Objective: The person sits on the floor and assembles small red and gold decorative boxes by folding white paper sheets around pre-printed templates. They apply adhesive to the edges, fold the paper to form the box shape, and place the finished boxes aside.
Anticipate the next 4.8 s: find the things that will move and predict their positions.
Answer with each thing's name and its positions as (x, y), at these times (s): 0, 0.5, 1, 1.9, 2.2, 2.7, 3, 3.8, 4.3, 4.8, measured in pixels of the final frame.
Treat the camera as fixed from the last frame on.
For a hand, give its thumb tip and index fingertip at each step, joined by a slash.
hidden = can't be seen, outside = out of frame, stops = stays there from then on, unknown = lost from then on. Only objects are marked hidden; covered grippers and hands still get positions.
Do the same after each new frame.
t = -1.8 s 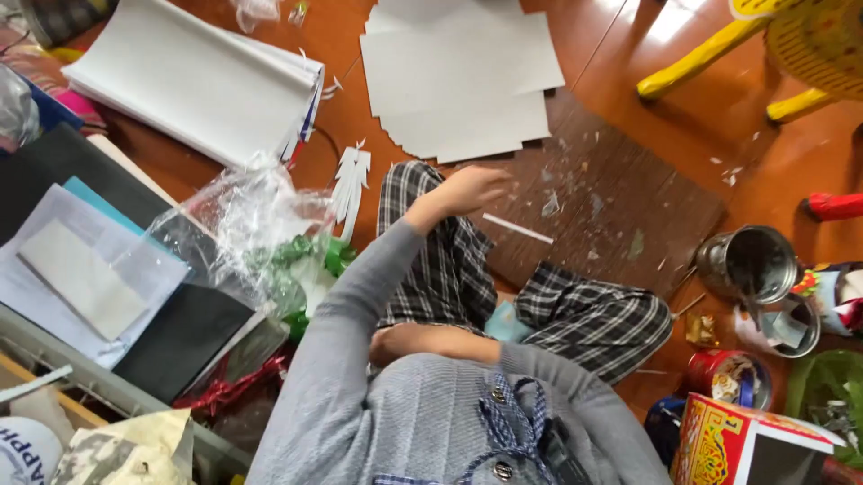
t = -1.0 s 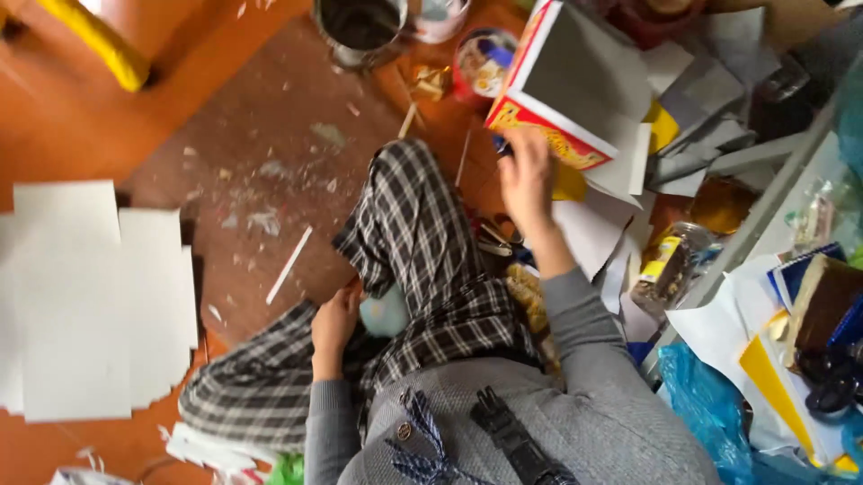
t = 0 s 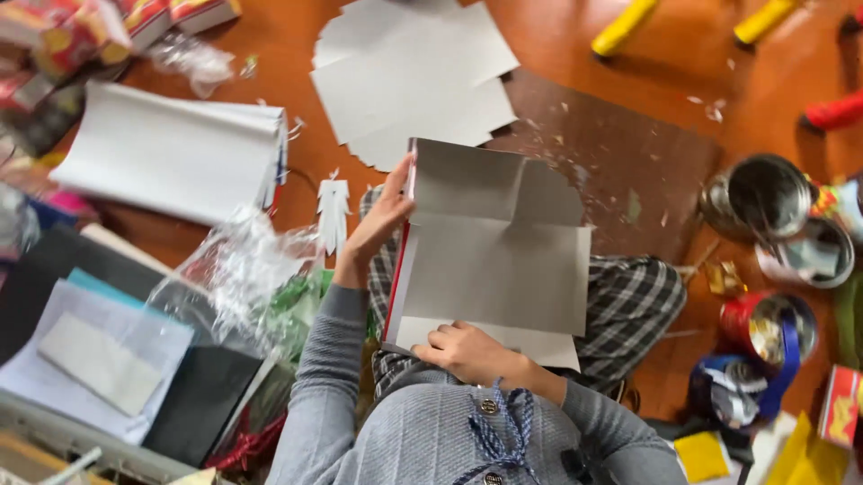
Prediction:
red and gold paper box: (488, 259) (455, 281) (471, 262) (473, 267) (485, 264) (504, 276) (498, 272) (512, 270) (502, 276) (512, 281)
small cream stapler: (646, 398) (646, 398) (646, 398) (646, 398) (646, 398) (646, 398) (646, 398) (707, 272) (439, 265) (435, 266)
left hand: (417, 205)/(414, 156) (396, 235)/(421, 203) (419, 280)/(428, 223) (402, 243)/(398, 222) (401, 247)/(398, 224) (390, 234)/(396, 229) (390, 235)/(394, 232) (391, 235)/(397, 228) (414, 234)/(421, 226) (413, 236)/(422, 229)
right hand: (426, 361)/(415, 351) (442, 175)/(436, 145) (450, 167)/(427, 165) (425, 232)/(399, 224) (421, 241)/(402, 236) (593, 248)/(598, 232) (652, 393)/(649, 396) (711, 279)/(668, 268) (420, 248)/(432, 258) (412, 243)/(418, 256)

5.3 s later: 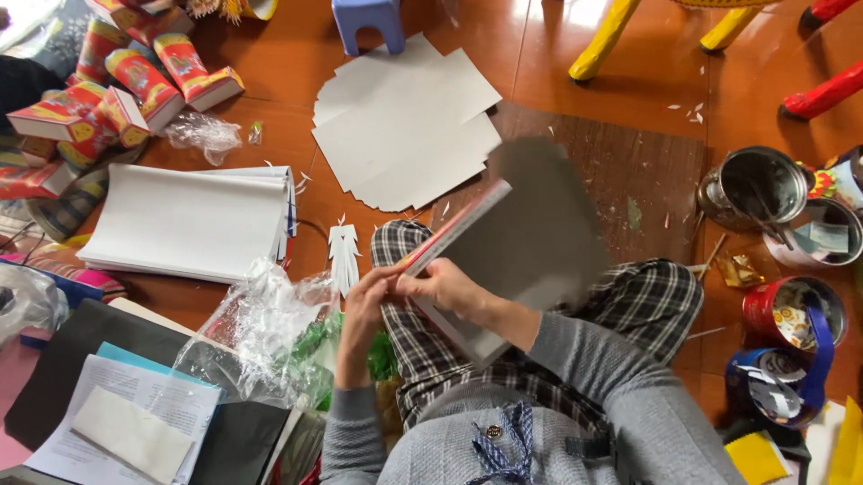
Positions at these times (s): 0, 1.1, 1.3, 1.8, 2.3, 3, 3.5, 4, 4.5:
red and gold paper box: (502, 253) (471, 292) (467, 288) (468, 281) (468, 282) (467, 285) (466, 284) (461, 283) (455, 284)
left hand: (381, 282)/(400, 271) (429, 280)/(421, 265) (419, 278)/(414, 264) (410, 249)/(391, 223) (408, 256)/(391, 227) (440, 229)/(441, 184) (452, 199)/(460, 191) (449, 194)/(456, 185) (441, 221)/(434, 199)
right hand: (390, 287)/(391, 282) (380, 219)/(379, 218) (423, 230)/(418, 225) (424, 291)/(417, 286) (527, 224)/(524, 220) (466, 221)/(468, 209) (496, 215)/(492, 213) (491, 203)/(487, 210) (454, 213)/(445, 179)

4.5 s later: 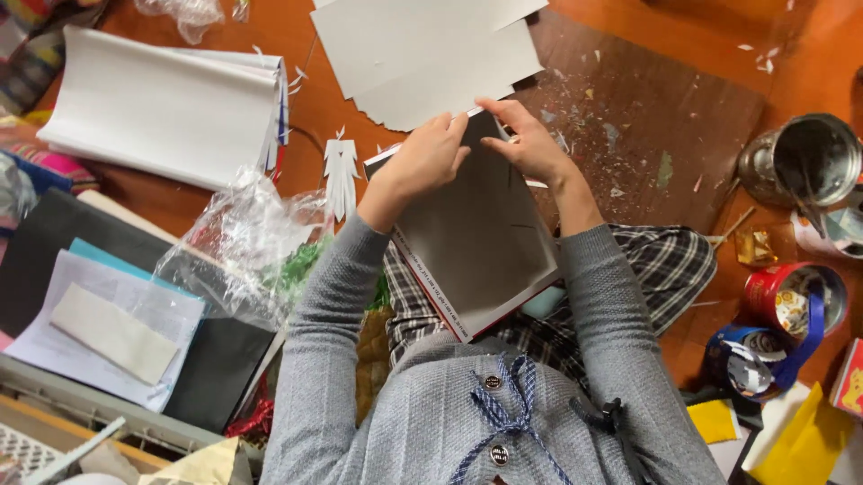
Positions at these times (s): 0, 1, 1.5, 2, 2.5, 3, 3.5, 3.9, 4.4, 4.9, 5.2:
red and gold paper box: (469, 226) (477, 231) (473, 233) (473, 239) (473, 242) (474, 241) (479, 244) stops
small cream stapler: hidden hidden (530, 161) (534, 191) hidden hidden hidden hidden hidden hidden (490, 237)
left hand: (464, 152)/(460, 123) (425, 208)/(413, 166) (419, 211)/(397, 174) (425, 219)/(404, 172) (420, 219)/(412, 176) (418, 218)/(395, 197) (422, 216)/(406, 188) (419, 218)/(410, 193) (423, 228)/(411, 199) (411, 217)/(408, 197) (402, 207)/(414, 200)
right hand: (481, 145)/(477, 102) (522, 116)/(499, 113) (497, 173)/(509, 140) (506, 177)/(519, 160) (427, 179)/(416, 178) (428, 180)/(427, 183) (426, 185)/(421, 190) (421, 204)/(418, 203) (418, 212)/(421, 216) (421, 211)/(413, 210) (478, 210)/(464, 196)

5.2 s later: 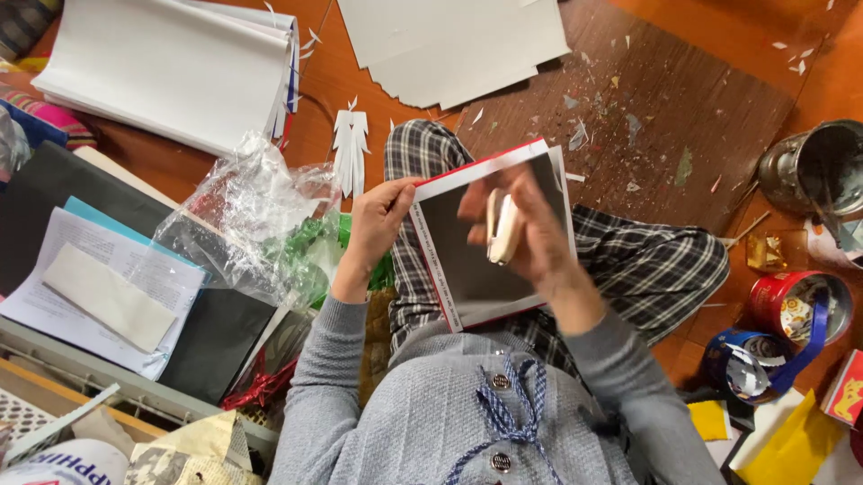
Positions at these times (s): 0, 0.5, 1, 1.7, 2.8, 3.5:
red and gold paper box: (491, 236) (496, 242) (503, 220) (485, 253) (473, 261) (471, 256)
small cream stapler: (503, 226) (437, 224) (442, 256) (449, 309) (516, 224) (497, 212)
left hand: (412, 188)/(425, 182) (415, 191)/(426, 185) (391, 202)/(413, 193) (437, 230)/(442, 193) (417, 233)/(423, 212) (406, 230)/(412, 207)
right hand: (493, 197)/(478, 182) (424, 203)/(428, 218) (402, 211)/(405, 207) (438, 333)/(440, 306) (501, 215)/(505, 209) (475, 216)/(484, 197)

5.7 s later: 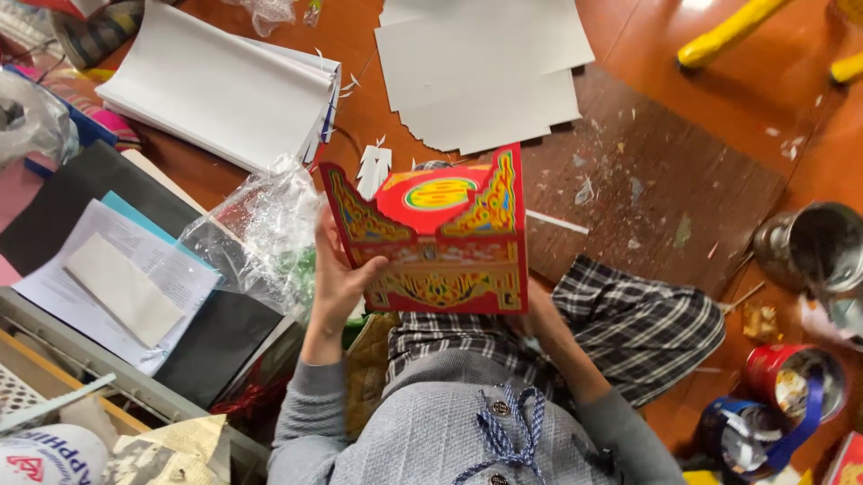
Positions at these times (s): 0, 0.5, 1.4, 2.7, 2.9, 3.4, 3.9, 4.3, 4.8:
red and gold paper box: (434, 236) (450, 272) hidden hidden hidden hidden hidden hidden hidden
small cream stapler: hidden (561, 286) hidden hidden hidden (720, 326) stops
red and gold printed template sheet with white back: (481, 67) (481, 67) (481, 67) (534, 35) (576, 110) (617, 131) (711, 91) (692, 117) (662, 142)
left hand: (395, 258)/(331, 208) (388, 269)/(394, 233) outside (479, 116)/(461, 108) (501, 185)/(483, 176) (507, 195)/(496, 185) (558, 182)/(580, 179) (555, 173)/(552, 176) (557, 173)/(546, 175)
right hand: (513, 288)/(504, 290) (531, 290)/(530, 267) (610, 234)/(626, 216) (700, 267)/(705, 263) (606, 227)/(622, 208) (630, 243)/(627, 228) (690, 206)/(689, 197) (667, 160)/(675, 144) (578, 154)/(589, 136)

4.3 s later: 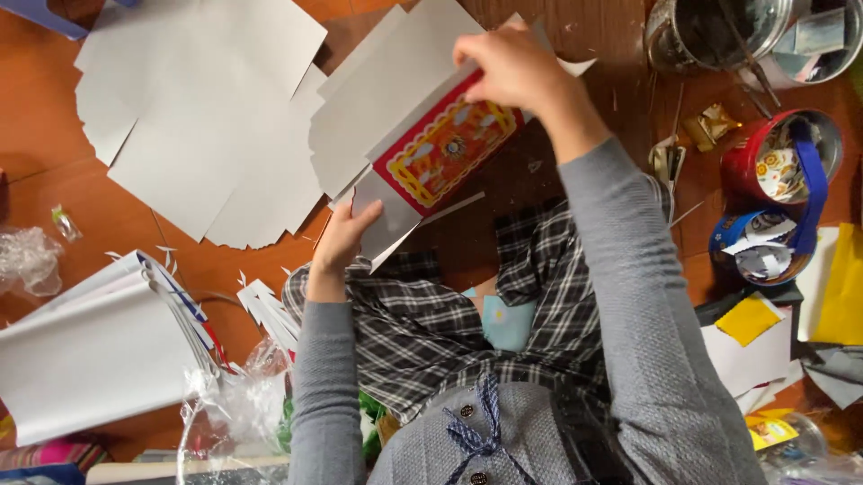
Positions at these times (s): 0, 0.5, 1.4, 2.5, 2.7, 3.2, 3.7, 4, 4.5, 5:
red and gold printed template sheet with white back: (425, 121) (439, 120) (431, 111) outside outside outside outside outside outside outside
left hand: (384, 206)/(388, 197) (394, 179)/(388, 183) (412, 186)/(409, 189) (277, 406)/(306, 372) (266, 382)/(301, 353) (273, 346)/(295, 328) (353, 418)/(339, 399) (363, 429)/(351, 417) (307, 431)/(302, 433) (275, 371)/(268, 333)
right hand: (470, 101)/(464, 75) (394, 145)/(386, 120) (423, 143)/(450, 112) (473, 298)/(507, 205) (502, 248)/(505, 191) (427, 384)/(403, 300) (446, 379)/(424, 349) (469, 294)/(453, 293) (425, 320)/(433, 315) (456, 306)/(438, 300)

